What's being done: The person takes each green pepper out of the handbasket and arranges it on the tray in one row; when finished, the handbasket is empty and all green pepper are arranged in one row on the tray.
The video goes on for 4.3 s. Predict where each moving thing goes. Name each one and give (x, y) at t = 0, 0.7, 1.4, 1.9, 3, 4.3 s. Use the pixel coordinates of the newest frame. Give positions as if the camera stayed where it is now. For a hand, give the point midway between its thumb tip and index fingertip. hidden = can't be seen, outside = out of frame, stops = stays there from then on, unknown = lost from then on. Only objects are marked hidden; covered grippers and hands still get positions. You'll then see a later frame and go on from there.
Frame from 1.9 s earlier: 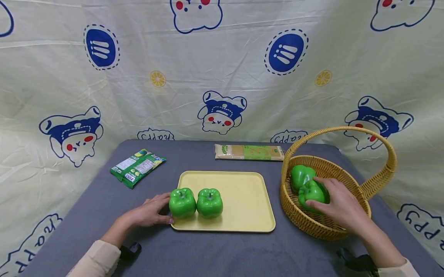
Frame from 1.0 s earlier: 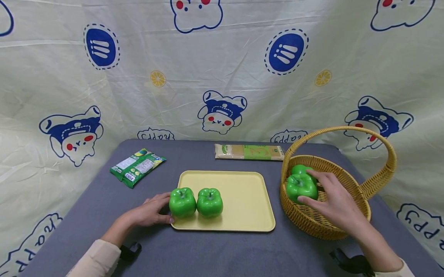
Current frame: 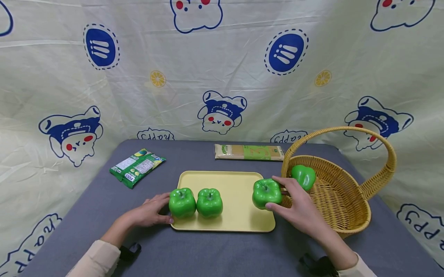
green bell pepper: (266, 194) (247, 199) (236, 201) stops
right hand: (275, 190) (256, 194) (246, 196) (245, 197) (272, 182) (311, 160)

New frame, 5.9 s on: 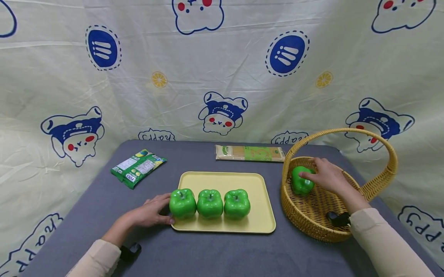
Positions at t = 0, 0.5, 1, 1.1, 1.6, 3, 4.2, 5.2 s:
green bell pepper: (302, 180) (303, 180) (304, 187) (304, 187) (304, 187) (308, 175) (287, 186) (266, 198)
right hand: (310, 167) (306, 171) (304, 177) (304, 176) (301, 179) (313, 169) (298, 184) (277, 196)

